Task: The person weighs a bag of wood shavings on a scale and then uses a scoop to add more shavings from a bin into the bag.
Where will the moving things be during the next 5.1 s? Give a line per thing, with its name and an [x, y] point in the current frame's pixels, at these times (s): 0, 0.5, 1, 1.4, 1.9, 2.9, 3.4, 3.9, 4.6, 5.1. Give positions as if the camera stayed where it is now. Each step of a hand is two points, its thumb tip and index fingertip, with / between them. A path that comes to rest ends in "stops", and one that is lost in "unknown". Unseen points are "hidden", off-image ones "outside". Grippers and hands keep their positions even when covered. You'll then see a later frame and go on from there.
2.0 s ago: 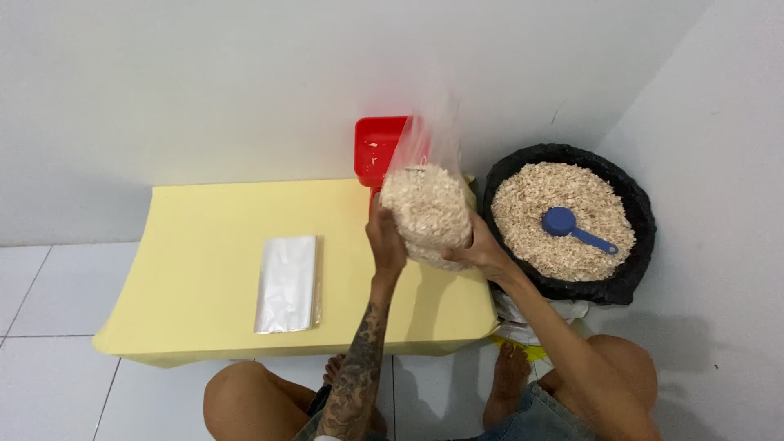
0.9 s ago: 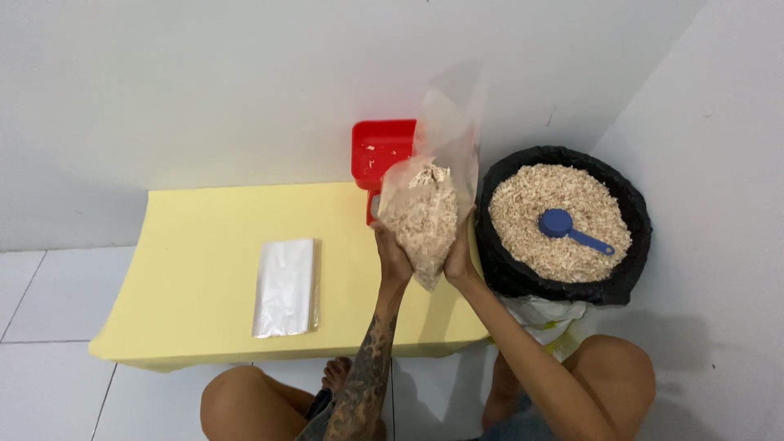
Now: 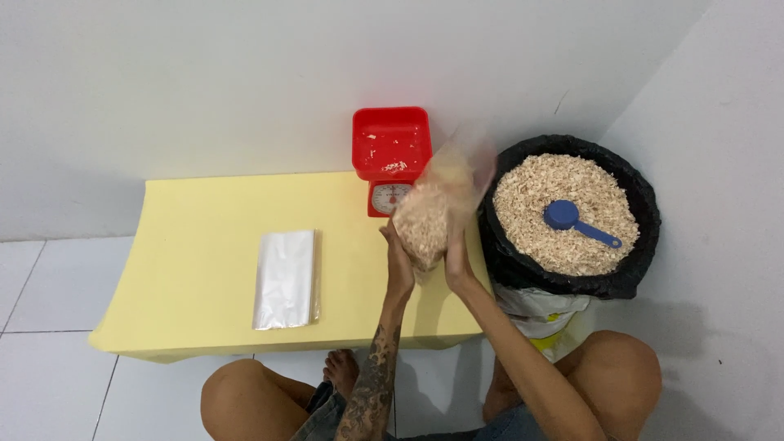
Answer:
clear plastic bag of wood shavings: [430, 212] [429, 214] [428, 229] [426, 223] [414, 225] [408, 223] [408, 220] [404, 219] [412, 211] [412, 211]
left hand: [381, 231]/[401, 205] [373, 217]/[392, 195] [375, 236]/[396, 226] [380, 227]/[398, 216] [385, 241]/[395, 224] [414, 183]/[408, 165] [381, 206]/[382, 193] [358, 192]/[348, 189] [411, 142]/[385, 144] [512, 235]/[517, 221]
right hand: [463, 213]/[451, 200] [457, 191]/[454, 195] [408, 285]/[441, 227] [431, 268]/[443, 219] [425, 268]/[430, 221] [443, 168]/[417, 153] [450, 171]/[447, 172] [453, 151]/[451, 155] [487, 174]/[463, 127] [584, 238]/[591, 234]

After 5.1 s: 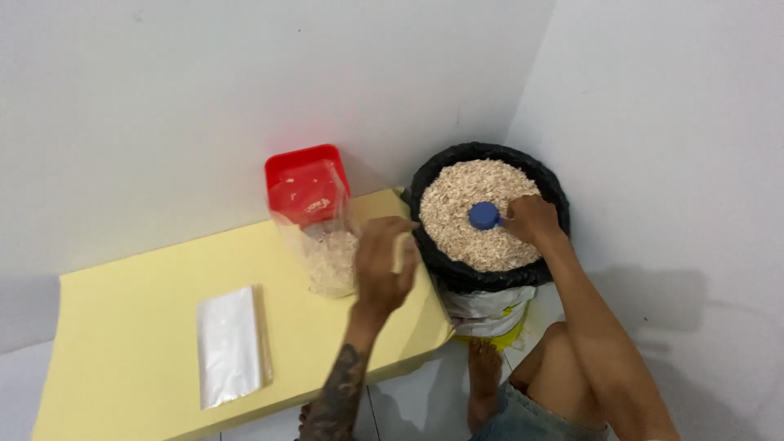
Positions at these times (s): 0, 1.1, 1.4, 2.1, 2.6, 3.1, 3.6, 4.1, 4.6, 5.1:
blue plastic scoop: [491, 218] [502, 177] [483, 180] [464, 203] [481, 184] [487, 189] [512, 176] [497, 177] [480, 199] [488, 199]
left hand: [412, 238]/[414, 224] [431, 230]/[408, 208] [433, 234]/[410, 205] [433, 236]/[408, 203] [435, 239]/[407, 205] stops
right hand: [504, 223]/[509, 218] [517, 195]/[515, 183] [498, 195]/[494, 187] [479, 210]/[473, 203] [493, 196]/[491, 192] [497, 201]/[496, 200] [520, 193]/[523, 198] [506, 192]/[507, 193] [490, 211]/[492, 224] [501, 198]/[501, 210]

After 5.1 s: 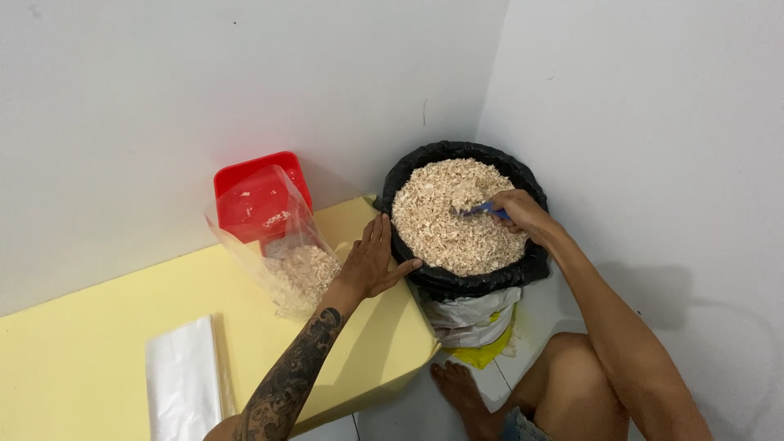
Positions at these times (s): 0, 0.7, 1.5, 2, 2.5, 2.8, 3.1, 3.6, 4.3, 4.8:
blue plastic scoop: [477, 206] [457, 183] [278, 173] [286, 161] [445, 210] [466, 207] [472, 200] [464, 214] [465, 205] [450, 191]
left hand: [421, 261]/[385, 218] [427, 251]/[424, 223] [222, 223]/[227, 207] [230, 215]/[232, 198] [419, 256]/[424, 234] [410, 243]/[406, 232] [408, 243]/[403, 236] [408, 247]/[403, 238] [409, 248]/[403, 237] [397, 229]/[403, 213]
right hand: [491, 203]/[492, 216] [479, 184]/[471, 184] [312, 171]/[306, 178] [326, 173]/[316, 164] [468, 218]/[462, 216] [482, 219]/[477, 214] [490, 213]/[487, 206] [469, 223]/[465, 225] [484, 206]/[472, 207] [469, 194]/[456, 195]

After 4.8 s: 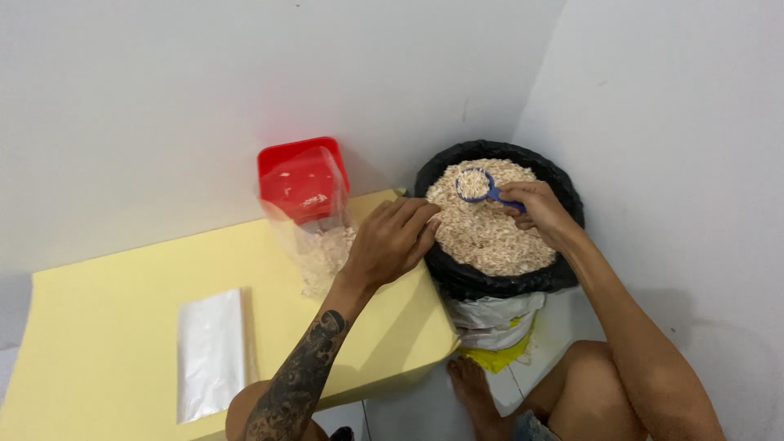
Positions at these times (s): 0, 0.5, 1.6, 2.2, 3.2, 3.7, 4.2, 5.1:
blue plastic scoop: [484, 190] [357, 135] [465, 160] [502, 201] [488, 215] [528, 187] [491, 216] [504, 212]
left hand: [434, 221]/[439, 206] [275, 202]/[288, 183] [411, 256]/[419, 232] [424, 252]/[436, 228] [418, 260]/[426, 246] stops
right hand: [503, 194]/[489, 195] [385, 136]/[369, 143] [484, 174]/[486, 172] [518, 208]/[517, 208] [502, 228]/[501, 229] [540, 202]/[541, 202] [510, 225]/[504, 222] [519, 209]/[515, 218]

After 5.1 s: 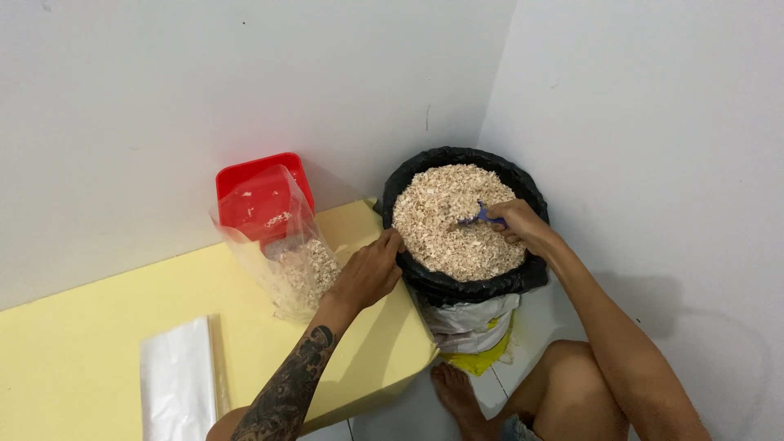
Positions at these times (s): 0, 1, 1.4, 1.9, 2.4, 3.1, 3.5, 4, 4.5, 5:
blue plastic scoop: [475, 214] [444, 173] [322, 145] [286, 187] [375, 123] [458, 208] [502, 189] [468, 217] [471, 212] [466, 210]
left hand: [391, 265]/[398, 252] [331, 233]/[336, 217] [243, 220]/[250, 205] [221, 220]/[239, 216] [247, 231]/[255, 204] [400, 259]/[401, 237] [393, 263]/[398, 234] [393, 269]/[397, 239] stops
right hand: [489, 210]/[486, 219] [459, 174]/[450, 183] [345, 145]/[333, 153] [313, 183]/[322, 181] [397, 136]/[386, 140] [468, 217]/[471, 211] [513, 196]/[519, 205] [477, 225]/[477, 234] [488, 209]/[491, 222] [483, 209]/[477, 217]

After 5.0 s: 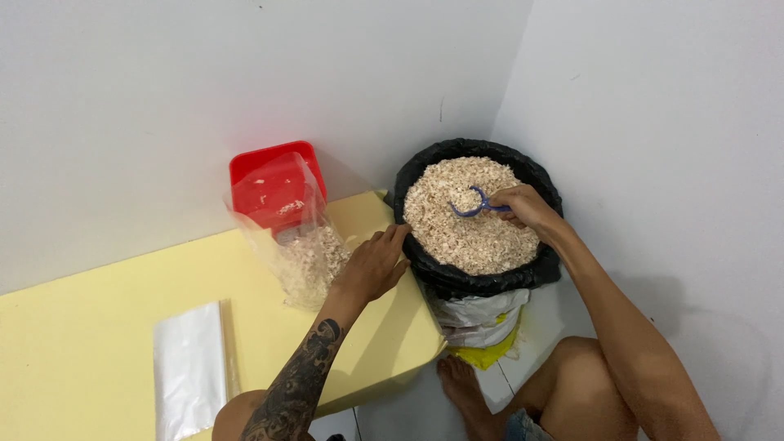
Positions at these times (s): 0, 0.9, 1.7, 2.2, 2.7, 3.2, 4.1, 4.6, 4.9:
blue plastic scoop: [477, 203] [297, 157] [297, 154] [459, 206] [467, 224] [491, 188] [484, 214] [484, 210] [470, 185]
left hand: [403, 262]/[406, 230] [242, 213]/[261, 205] [235, 217]/[245, 196] [449, 267]/[447, 247] [428, 243]/[418, 230] [429, 242]/[417, 231] [427, 245]/[416, 232] [425, 245]/[415, 232] [422, 236]/[423, 219]
right hand: [494, 202]/[488, 210] [324, 153]/[316, 168] [331, 165]/[328, 161] [472, 210]/[474, 210] [479, 228]/[476, 227] [505, 199]/[505, 200] [500, 208]/[509, 217] [499, 205]/[505, 217] [489, 184]/[484, 196]

